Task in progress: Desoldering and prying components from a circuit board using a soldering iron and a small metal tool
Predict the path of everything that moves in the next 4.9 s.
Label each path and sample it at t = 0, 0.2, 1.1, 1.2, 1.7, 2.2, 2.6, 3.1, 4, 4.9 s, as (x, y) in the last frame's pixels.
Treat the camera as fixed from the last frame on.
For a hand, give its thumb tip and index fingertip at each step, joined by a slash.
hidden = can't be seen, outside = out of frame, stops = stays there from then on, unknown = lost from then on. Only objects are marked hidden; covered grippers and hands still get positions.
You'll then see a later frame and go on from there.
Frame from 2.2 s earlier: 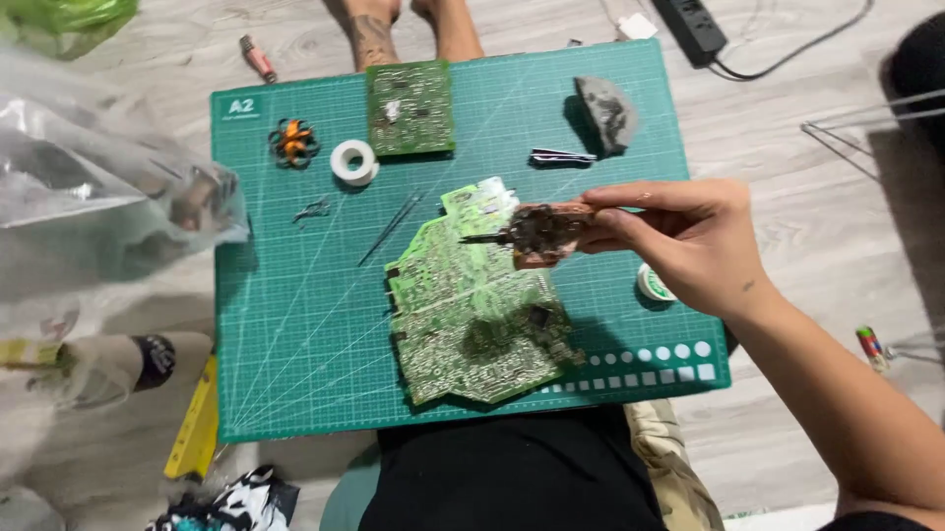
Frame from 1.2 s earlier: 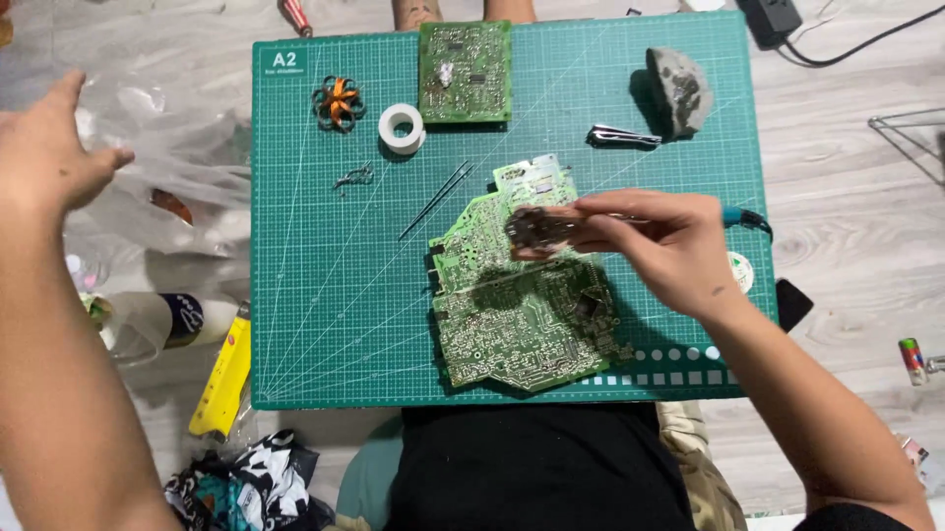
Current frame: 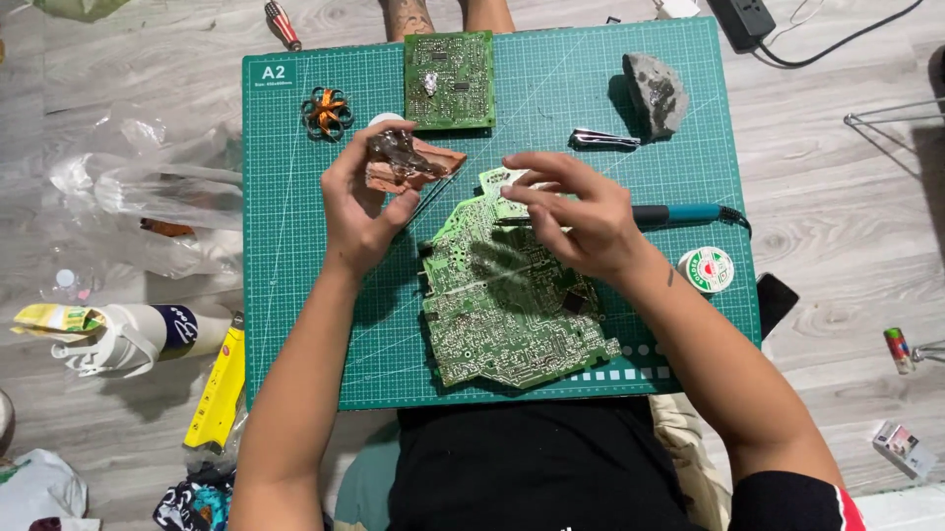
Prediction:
orange brick shard with dark rosin: (409, 159) (409, 160) (403, 149) (404, 150) (402, 154) (409, 164) (439, 184) (462, 218) (489, 244) (501, 226)
left hand: (422, 196)/(411, 128) (418, 197)/(406, 127) (414, 188)/(404, 114) (415, 187)/(404, 114) (415, 192)/(406, 120) (416, 201)/(411, 127) (444, 221)/(437, 144) (458, 253)/(450, 151) (504, 277)/(508, 214) (506, 235)/(520, 203)
right hand: (529, 196)/(507, 185) (527, 212)/(501, 192) (640, 91)/(645, 42) (649, 80)/(639, 50) (640, 44)/(653, 55) (638, 55)/(630, 56) (623, 69)/(618, 70) (528, 209)/(505, 159) (512, 229)/(516, 230) (514, 223)/(521, 223)

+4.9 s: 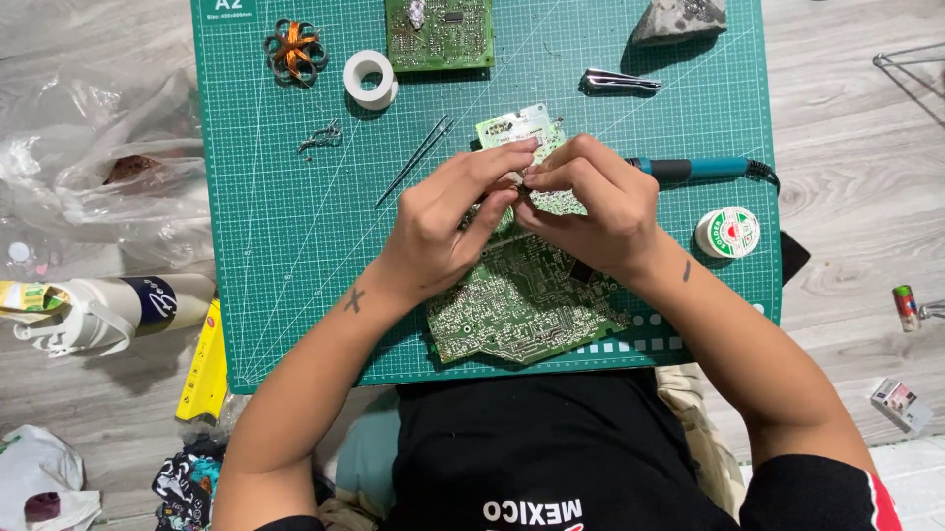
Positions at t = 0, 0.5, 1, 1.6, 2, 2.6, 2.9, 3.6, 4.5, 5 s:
orange brick shard with dark rosin: (509, 181) (514, 179) (480, 159) (482, 181) (486, 197) (490, 202) (482, 192) (479, 164) hidden hidden
metal nail clipper: (622, 80) (622, 80) (618, 85) (615, 88) (627, 67) (657, 250) (655, 197) (579, 185) (725, 136) (778, 98)
amber rosin chunk: hidden hidden hidden hidden hidden (560, 203) (560, 203) (573, 209) (680, 157) (725, 113)
left hand: (517, 194)/(535, 155) (516, 190)/(533, 154) (493, 177)/(495, 120) (491, 221)/(498, 141) (482, 233)/(502, 144) (478, 236)/(505, 166) (475, 227)/(500, 158) (463, 151)/(506, 110) (616, 35)/(624, 3) (647, 52)/(648, 3)
right hand: (524, 176)/(533, 178) (521, 181)/(539, 179) (640, 93)/(648, 84) (642, 101)/(659, 99) (655, 108)/(675, 120) (703, 269)/(676, 288) (674, 223)/(659, 232) (567, 215)/(605, 193) (659, 182)/(680, 133) (701, 138)/(735, 95)

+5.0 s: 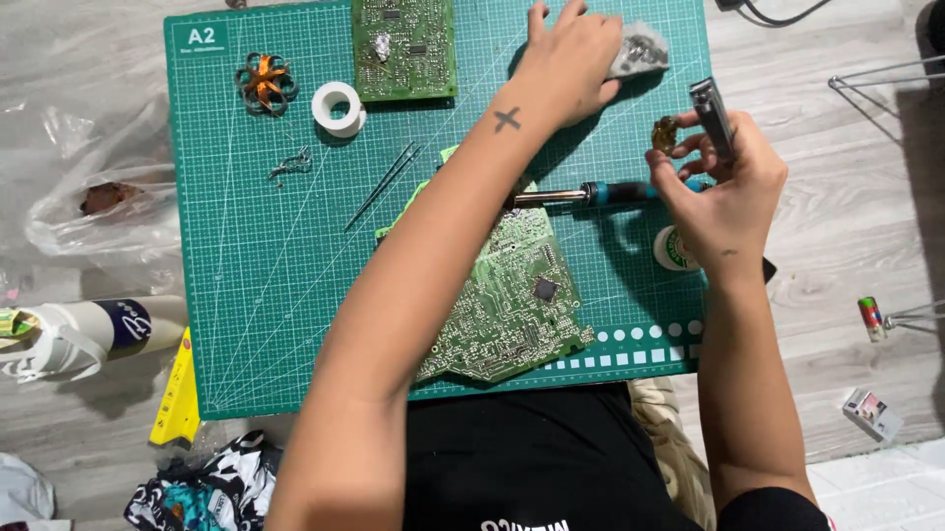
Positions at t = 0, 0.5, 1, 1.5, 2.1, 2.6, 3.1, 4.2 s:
gray stone: (638, 52) (584, 97) (558, 110) (568, 95) stops
metal nail clipper: (713, 121) (659, 107) (617, 68) (585, 95) (597, 151) (699, 106) (671, 143) hidden
amber rosin chunk: (664, 136) (626, 132) (580, 100) (552, 128) (559, 127) (551, 124) (536, 54) (554, 50)
left hand: (607, 76)/(604, 32) (562, 122)/(541, 102) (556, 143)/(512, 125) (539, 145)/(547, 120) (550, 138)/(543, 126) (554, 131)/(546, 119) (537, 66)/(546, 43) (551, 94)/(551, 87)
right hand: (652, 158)/(678, 118) (627, 147)/(634, 104) (582, 114)/(592, 80) (567, 146)/(574, 121) (626, 154)/(634, 174) (718, 129)/(702, 157) (692, 150)/(697, 156) (577, 163)/(580, 151)

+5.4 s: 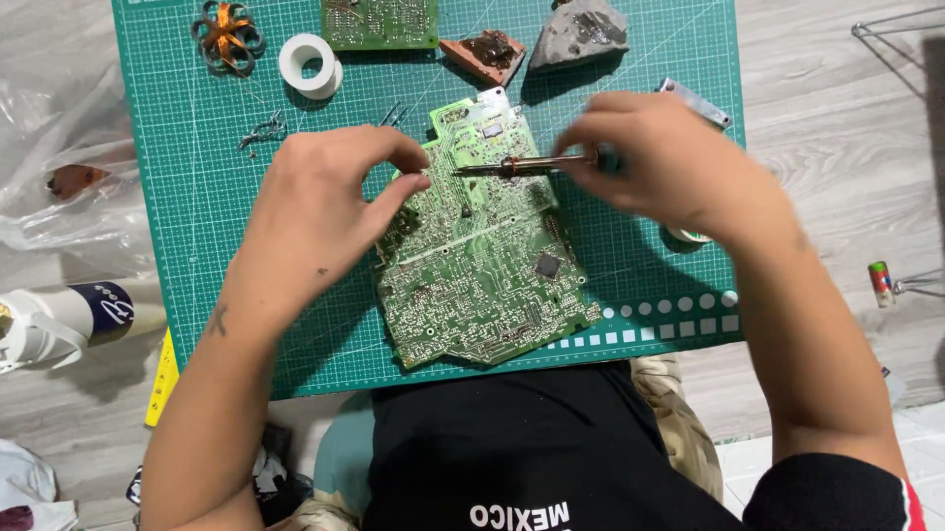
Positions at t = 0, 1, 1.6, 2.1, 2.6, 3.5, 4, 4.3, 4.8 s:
teal soldering iron: (602, 159) (906, 104) (915, 164) (902, 169) (908, 172) hidden hidden (821, 55) (645, 78)
left hand: (424, 186)/(424, 171) (548, 156)/(556, 150) (544, 143)/(554, 144) (633, 130)/(636, 131) (709, 122)/(696, 137) (437, 139)/(426, 146) (436, 180)/(427, 184) (420, 181)/(415, 181) (409, 161)/(390, 173)
right hand: (566, 178)/(557, 162) (888, 136)/(895, 105) (885, 181)/(892, 165) (871, 187)/(882, 171) (875, 190)/(880, 173) (893, 214)/(874, 218) (907, 166)/(892, 161) (804, 69)/(826, 35) (684, 48)/(694, 12)

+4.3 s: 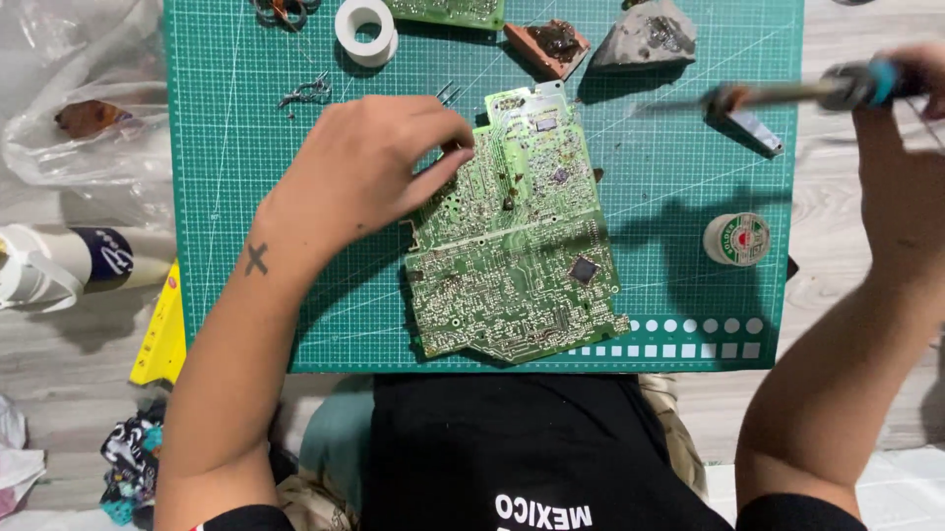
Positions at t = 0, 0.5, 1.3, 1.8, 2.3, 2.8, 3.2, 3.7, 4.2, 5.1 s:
teal soldering iron: (864, 84) (716, 77) (677, 98) (672, 113) (675, 112) (664, 115) (667, 117) (675, 110) (673, 110) (629, 281)
left hand: (458, 154)/(454, 152) (446, 131)/(423, 142) (456, 140)/(451, 131) (447, 135)/(449, 132) (444, 134)/(444, 130) (444, 135)/(444, 128) (443, 135)/(443, 127) (443, 135)/(443, 129) stops
right hand: (840, 96)/(872, 65) (750, 54)/(782, 15) (747, 59)/(740, 46) (725, 66)/(708, 86) (719, 70)/(699, 89) (718, 67)/(697, 87) (719, 69)/(697, 86) (724, 68)/(704, 79) (733, 67)/(708, 80) (656, 318)/(654, 262)

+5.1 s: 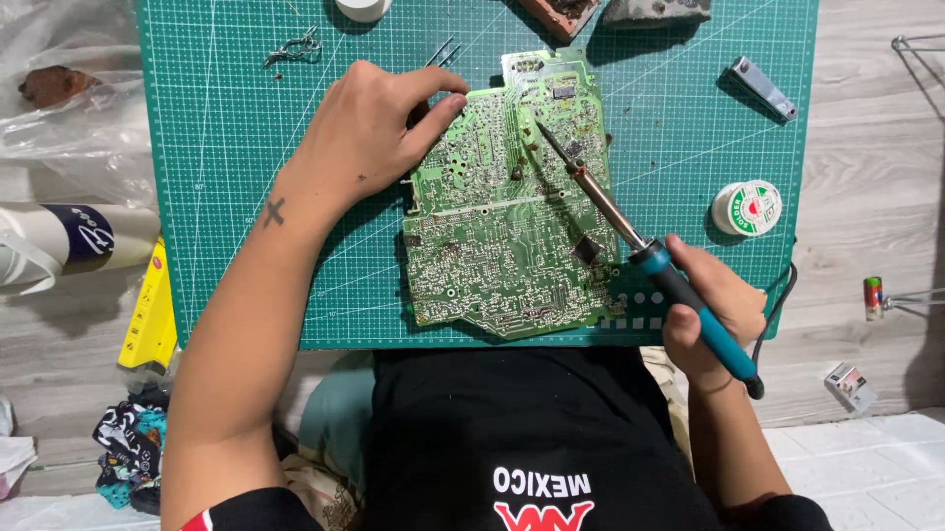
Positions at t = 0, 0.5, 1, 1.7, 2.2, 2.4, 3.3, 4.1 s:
teal soldering iron: (650, 260) (641, 260) (647, 264) (640, 257) (638, 251) (655, 256) (651, 253) (645, 241)
left hand: (455, 99)/(456, 94) (458, 100)/(458, 95) (459, 99)/(460, 94) (458, 95)/(460, 89) (458, 94)/(462, 86) (458, 94)/(462, 87) (434, 69)/(433, 58) (417, 83)/(416, 66)
right hand: (678, 299)/(676, 241) (660, 298)/(655, 242) (666, 305)/(657, 244) (669, 299)/(655, 241) (675, 290)/(656, 236) (688, 300)/(674, 237) (679, 291)/(662, 236) (680, 274)/(667, 223)

